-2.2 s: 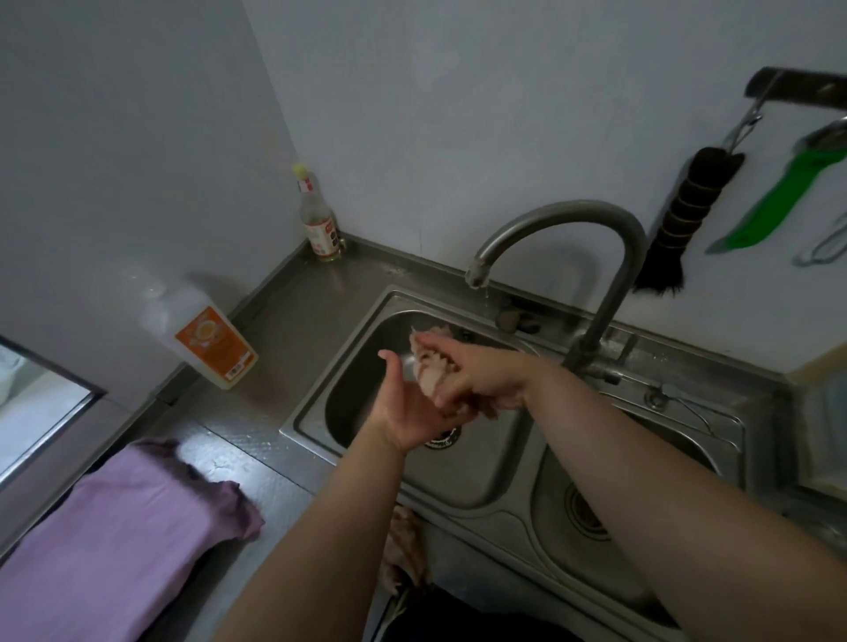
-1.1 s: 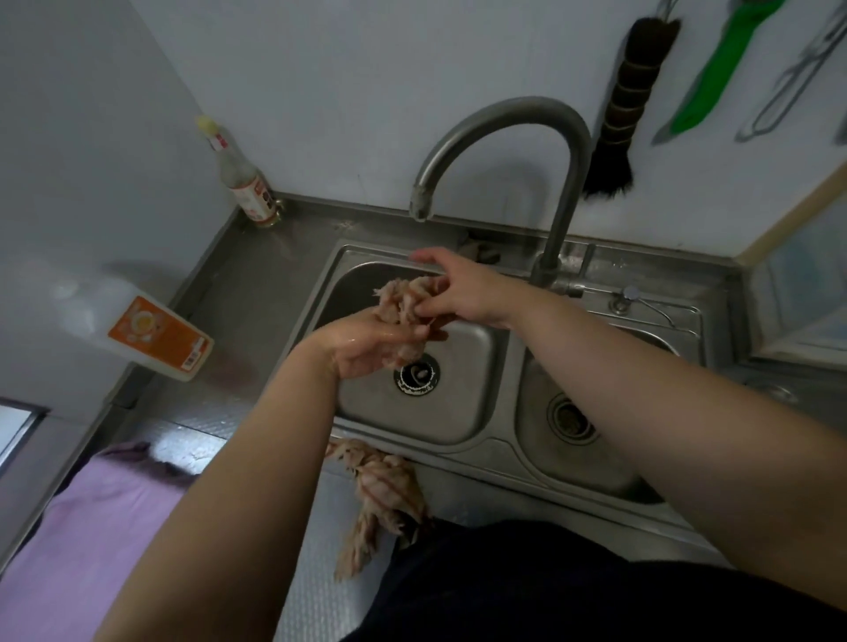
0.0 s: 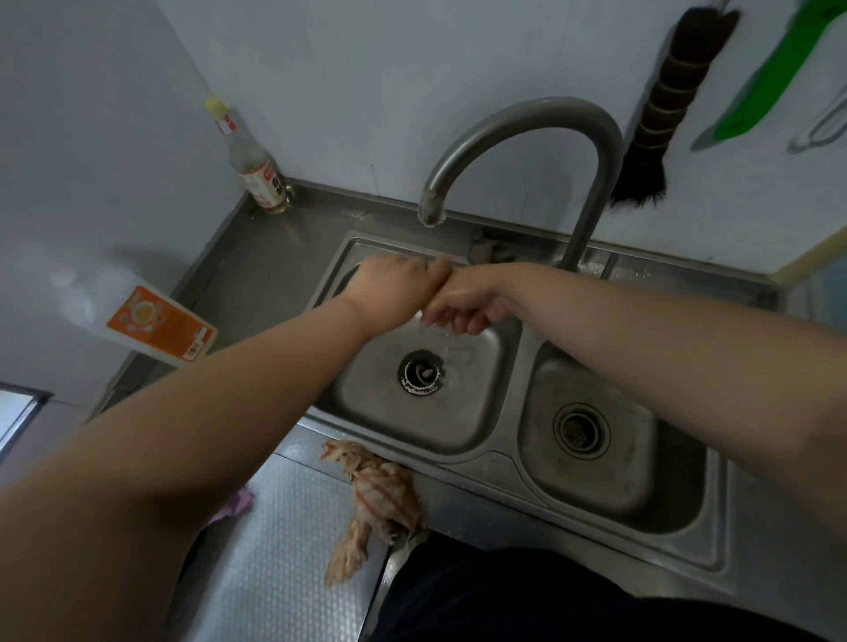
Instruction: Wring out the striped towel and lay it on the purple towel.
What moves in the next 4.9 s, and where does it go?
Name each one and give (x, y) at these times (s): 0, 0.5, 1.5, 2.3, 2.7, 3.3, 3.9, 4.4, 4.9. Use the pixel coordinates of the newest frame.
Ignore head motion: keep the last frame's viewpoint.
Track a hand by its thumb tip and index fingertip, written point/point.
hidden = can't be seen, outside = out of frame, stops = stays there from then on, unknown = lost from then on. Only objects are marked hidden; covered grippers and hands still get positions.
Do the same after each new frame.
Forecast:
orange-striped beige towel: (409, 336) (412, 326) hidden hidden (441, 308) (365, 342) (170, 480) outside outside
left hand: (434, 285)/(435, 265) (457, 322)/(444, 325) (444, 277)/(446, 253) (463, 283)/(462, 264) (438, 316)/(421, 290) (336, 319)/(354, 317) (8, 452)/(2, 466) outside outside
right hand: (425, 328)/(437, 314) (445, 312)/(410, 276) (421, 315)/(435, 306) (426, 337)/(453, 319) (446, 336)/(448, 331) (394, 344)/(385, 294) (187, 434)/(205, 447) outside outside

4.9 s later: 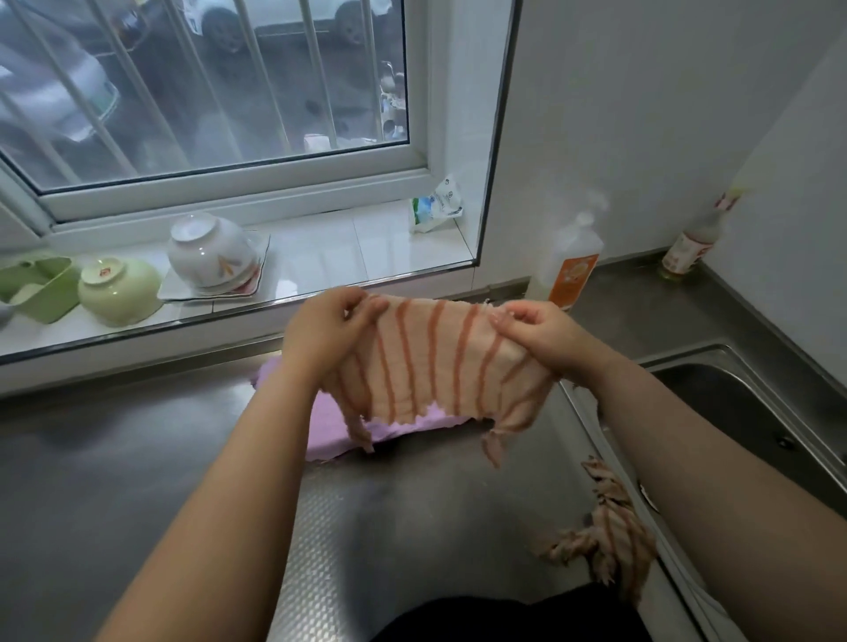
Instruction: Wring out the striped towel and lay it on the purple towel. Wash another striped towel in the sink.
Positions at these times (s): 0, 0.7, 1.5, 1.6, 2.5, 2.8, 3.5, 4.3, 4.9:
orange-striped beige towel: (434, 360) (391, 381) (381, 380) (380, 380) (382, 385) (384, 393) (379, 395) (356, 389) (361, 369)
orange-striped beige towel: (613, 535) (613, 535) (613, 535) (613, 535) (613, 535) (613, 535) (613, 535) (611, 517) (649, 515)
left hand: (383, 295)/(369, 319) (321, 306)/(314, 315) (331, 438)/(331, 439) (334, 430)/(330, 436) (388, 417)/(385, 428) (298, 346)/(284, 345) (310, 350)/(307, 354) (456, 393)/(450, 377) (672, 547)/(668, 509)
right hand: (486, 317)/(485, 337) (423, 302)/(433, 319) (420, 420)/(417, 415) (420, 422)/(420, 421) (479, 388)/(489, 386) (462, 373)/(479, 364) (443, 393)/(449, 386) (550, 489)/(572, 483) (691, 496)/(686, 505)

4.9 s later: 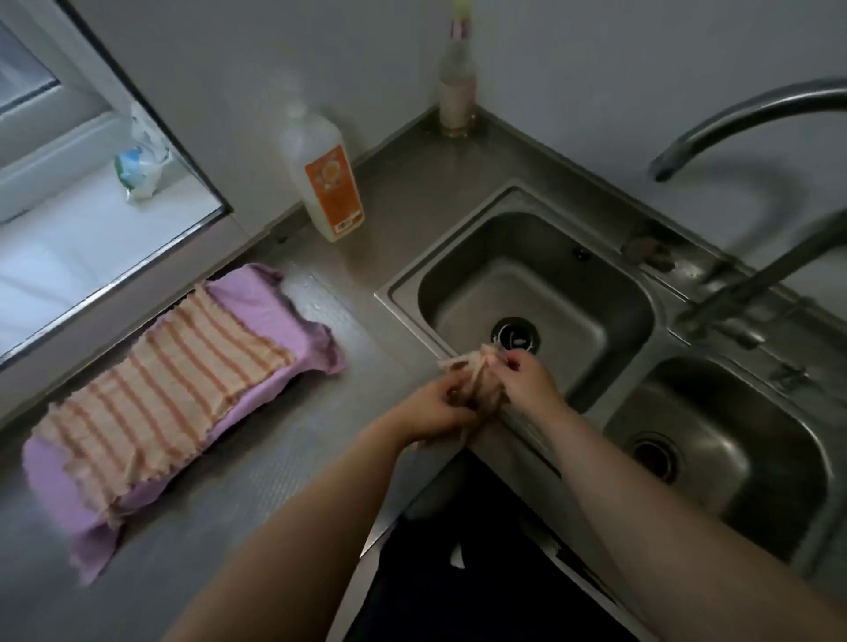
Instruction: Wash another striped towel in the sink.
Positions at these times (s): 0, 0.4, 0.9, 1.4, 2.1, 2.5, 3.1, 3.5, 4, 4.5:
orange-striped beige towel: (474, 384) (631, 320) (725, 263) (744, 239) (731, 230) (676, 221) (681, 188) (645, 234) (630, 218) (629, 213)
metal faucet lever: (748, 339) (748, 339) (764, 336) (768, 336) (790, 322) stops
left hand: (475, 413)/(474, 377) (565, 299)/(578, 290) (623, 257)/(633, 237) (641, 256)/(658, 223) (649, 219)/(658, 221) (610, 202)/(603, 221) (620, 178)/(613, 204) (607, 190)/(612, 205) (613, 183)/(606, 225) (582, 193)/(598, 205)
right hand: (487, 356)/(490, 364) (672, 287)/(660, 291) (806, 298)/(798, 307) (803, 298)/(782, 315) (778, 297)/(767, 298) (642, 223)/(645, 233) (639, 186)/(632, 203) (625, 173)/(611, 201) (623, 202)/(608, 206) (607, 189)/(594, 211)

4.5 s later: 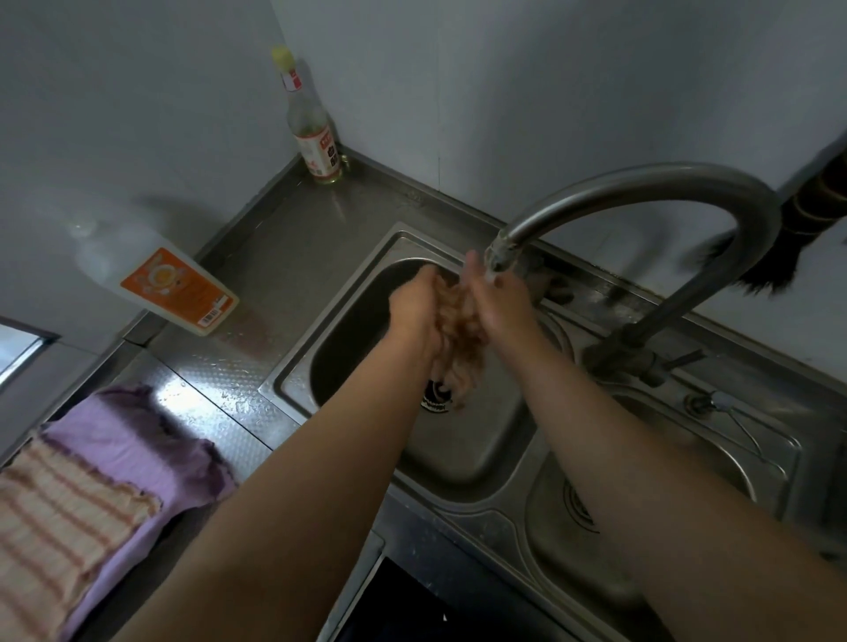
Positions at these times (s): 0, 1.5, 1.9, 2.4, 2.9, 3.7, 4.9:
orange-striped beige towel: (458, 334) (464, 331) (471, 368) (481, 345) (499, 332) (496, 340) (497, 377)
left hand: (440, 267)/(458, 281) (443, 273)/(471, 299) (460, 271)/(492, 293) (488, 284)/(506, 296) (477, 300)/(482, 319) (480, 263)/(502, 276) (469, 264)/(477, 274)
right hand: (462, 265)/(454, 290) (511, 251)/(484, 284) (459, 265)/(461, 292) (489, 260)/(463, 296) (510, 247)/(488, 267) (485, 252)/(483, 287) (485, 267)/(475, 301)

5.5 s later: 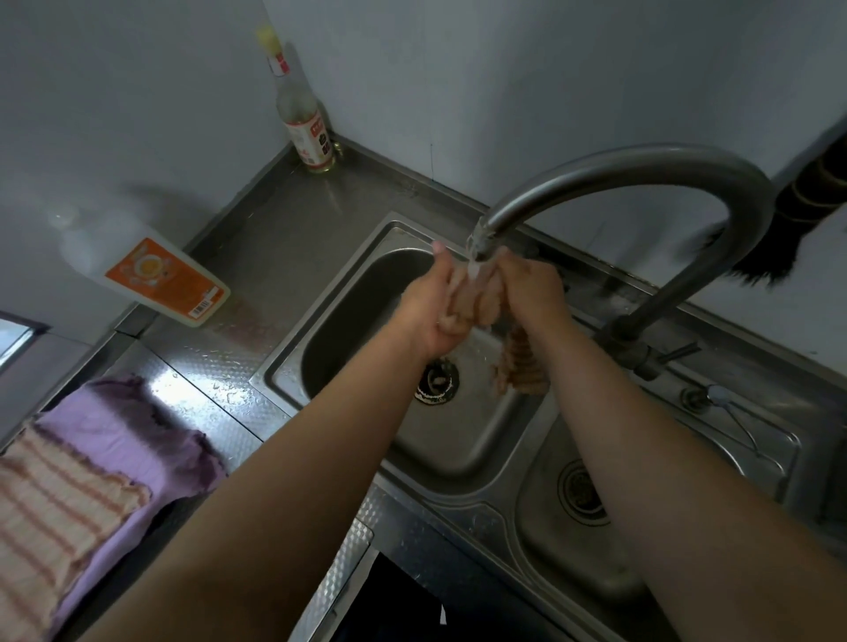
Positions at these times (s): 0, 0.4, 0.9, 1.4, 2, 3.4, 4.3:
orange-striped beige towel: (486, 307) (478, 311) (462, 333) (451, 355) (464, 369) (466, 312) (470, 350)
left hand: (443, 242)/(476, 276) (448, 270)/(458, 277) (470, 236)/(482, 253) (447, 271)/(464, 290) (441, 261)/(471, 284) (446, 297)/(449, 313) (466, 296)/(481, 324)
right hand: (497, 252)/(489, 284) (466, 275)/(453, 273) (437, 282)/(429, 287) (446, 264)/(451, 300) (454, 261)/(446, 293) (484, 254)/(472, 260) (474, 268)/(469, 292)

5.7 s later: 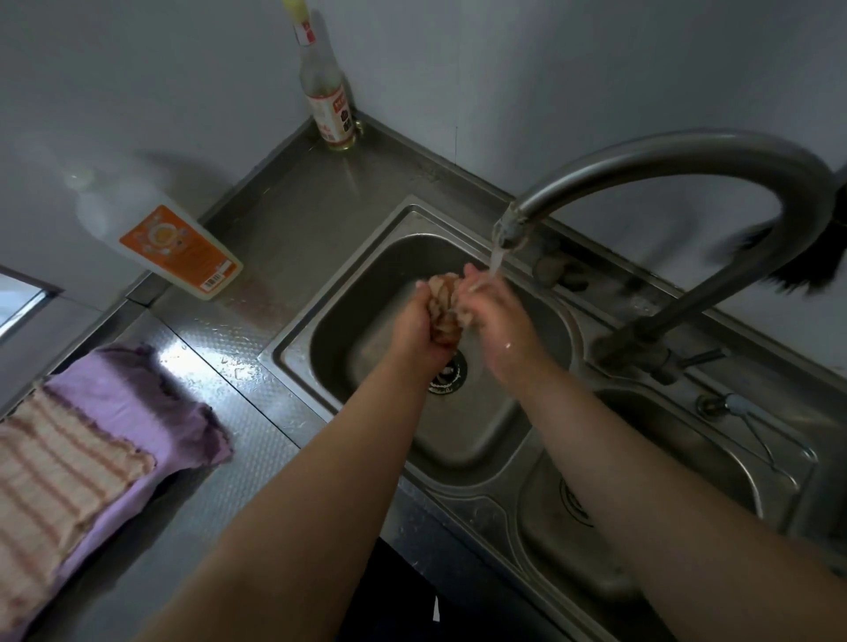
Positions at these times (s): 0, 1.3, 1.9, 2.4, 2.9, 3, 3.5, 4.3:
orange-striped beige towel: (446, 307) (438, 300) (446, 315) (506, 316) (479, 306) (459, 303) (466, 326) (457, 286)
left hand: (421, 285)/(456, 293) (376, 276)/(388, 272) (446, 276)/(462, 283) (492, 266)/(506, 295) (477, 274)/(495, 301) (450, 283)/(462, 303) (459, 297)/(474, 301) (459, 277)/(481, 271)
right hand: (460, 289)/(452, 285) (502, 309)/(489, 298) (452, 267)/(455, 299) (506, 249)/(497, 269) (506, 252)/(496, 270) (505, 248)/(493, 269) (486, 342)/(483, 336) (440, 288)/(440, 244)

